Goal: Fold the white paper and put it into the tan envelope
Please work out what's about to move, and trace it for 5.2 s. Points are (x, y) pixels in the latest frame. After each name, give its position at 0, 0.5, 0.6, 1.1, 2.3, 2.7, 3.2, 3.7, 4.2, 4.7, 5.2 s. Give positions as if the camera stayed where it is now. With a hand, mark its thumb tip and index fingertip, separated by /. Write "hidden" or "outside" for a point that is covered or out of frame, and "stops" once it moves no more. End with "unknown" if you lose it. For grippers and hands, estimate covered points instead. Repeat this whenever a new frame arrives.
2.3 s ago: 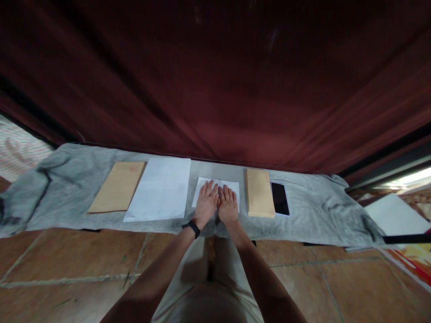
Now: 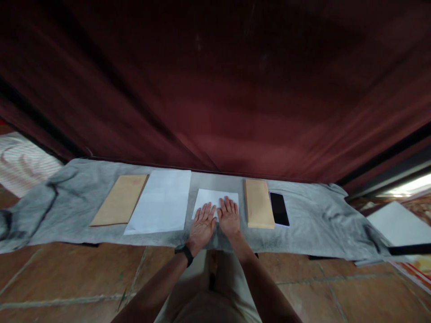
left hand: (214, 219)/(215, 208) (218, 205)/(219, 195) (218, 204)/(218, 194) (218, 218)/(222, 208) (218, 219)/(220, 208) (220, 207)/(221, 198) (208, 215)/(205, 204) (204, 221)/(205, 209) (204, 218)/(204, 206) (203, 223)/(205, 214) (204, 224)/(207, 216)
right hand: (220, 209)/(221, 200) (223, 212)/(224, 201) (222, 212)/(224, 201) (223, 211)/(224, 201) (223, 211)/(225, 201) (223, 211)/(225, 201) (224, 208)/(225, 199) (229, 196)/(227, 192) (234, 206)/(232, 209) (234, 218)/(232, 212) (212, 213)/(209, 207)

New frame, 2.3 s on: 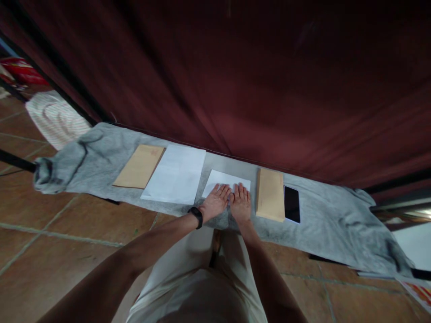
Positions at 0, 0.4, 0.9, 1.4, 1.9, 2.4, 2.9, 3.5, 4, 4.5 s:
left hand: (227, 201)/(230, 192) (230, 191)/(232, 182) (217, 196)/(216, 185) (213, 201)/(215, 190) (214, 198)/(215, 187) (211, 202)/(214, 195) (212, 204)/(216, 196) (214, 206)/(215, 197) (215, 202)/(216, 194) (228, 201)/(226, 188)
right hand: (232, 195)/(236, 186) (233, 195)/(235, 185) (233, 193)/(235, 184) (240, 182)/(239, 178) (244, 192)/(242, 194) (242, 204)/(241, 197) (222, 195)/(219, 189) (222, 183)/(222, 175) (227, 206)/(228, 195) (227, 206)/(228, 195)

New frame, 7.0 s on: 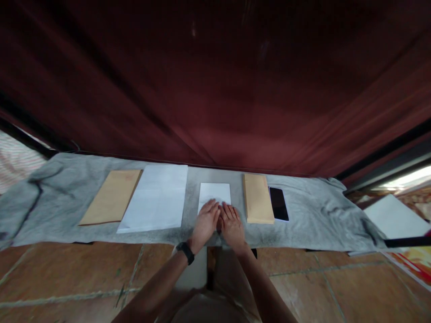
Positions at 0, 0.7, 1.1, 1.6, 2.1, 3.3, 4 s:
left hand: (216, 212)/(217, 204) (229, 210)/(229, 201) (223, 199)/(223, 190) (212, 214)/(215, 202) (214, 219)/(215, 206) (214, 219)/(215, 206) (215, 211)/(215, 199)
right hand: (222, 219)/(219, 207) (226, 219)/(225, 205) (225, 216)/(226, 205) (223, 213)/(223, 203) (221, 215)/(223, 204) (221, 195)/(222, 186) (221, 218)/(221, 206)

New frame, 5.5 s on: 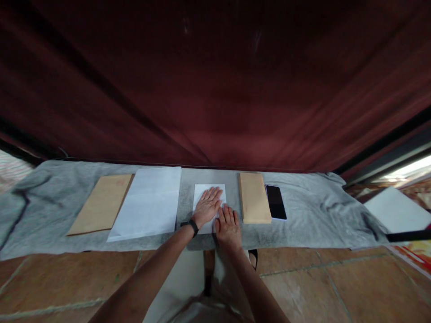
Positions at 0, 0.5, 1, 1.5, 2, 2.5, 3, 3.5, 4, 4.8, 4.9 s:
left hand: (220, 202)/(222, 193) (205, 204)/(203, 192) (209, 220)/(210, 207) (214, 220)/(216, 209) (208, 221)/(209, 208) (213, 220)/(214, 209) (208, 222)/(208, 209) (205, 222)/(203, 208) (215, 234)/(218, 220) (207, 255)/(216, 236) (207, 255)/(216, 236)

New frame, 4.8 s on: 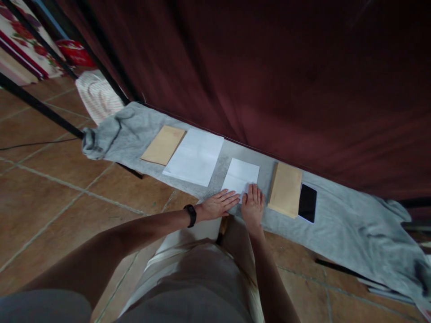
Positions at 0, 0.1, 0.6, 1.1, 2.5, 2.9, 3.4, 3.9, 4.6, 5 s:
folded white paper: (240, 183) (241, 183) (241, 182) (242, 179) (246, 170) (238, 186) (241, 185) (240, 186) (242, 184) (243, 183)
left hand: (229, 214)/(240, 203) (228, 214)/(241, 203) (233, 209)/(241, 198) (239, 180)/(242, 170) (228, 179)/(233, 179) (218, 199)/(230, 197) (244, 201)/(253, 196) (235, 182)/(239, 174) (226, 196)/(230, 196) (229, 185)/(228, 186)
right hand: (246, 197)/(250, 186) (244, 198)/(247, 187) (243, 203)/(246, 192) (243, 202)/(246, 191) (257, 192)/(251, 182) (246, 215)/(239, 203) (246, 213)/(239, 204) (246, 214)/(240, 203) (249, 209)/(245, 204) (255, 199)/(250, 203)

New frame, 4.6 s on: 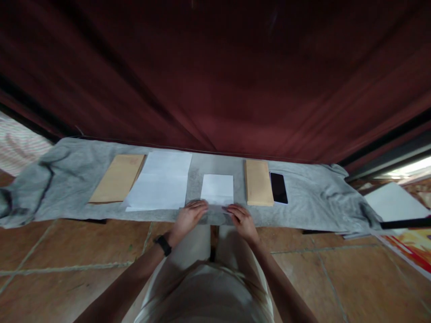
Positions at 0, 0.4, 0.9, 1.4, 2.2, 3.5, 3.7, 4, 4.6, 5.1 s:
left hand: (206, 211)/(209, 210) (205, 199)/(205, 200) (207, 187)/(206, 189) (208, 181)/(206, 181) (208, 179)/(207, 179) (207, 179)/(205, 176) (219, 191)/(218, 182) (225, 201)/(220, 187) (217, 207)/(217, 193) (214, 205)/(217, 194)
right hand: (231, 215)/(226, 211) (233, 204)/(231, 208) (233, 194)/(233, 197) (233, 188)/(236, 190) (231, 186)/(232, 184) (220, 193)/(224, 183) (222, 195)/(223, 184) (223, 197)/(223, 183) (228, 196)/(230, 185) (224, 207)/(225, 195)

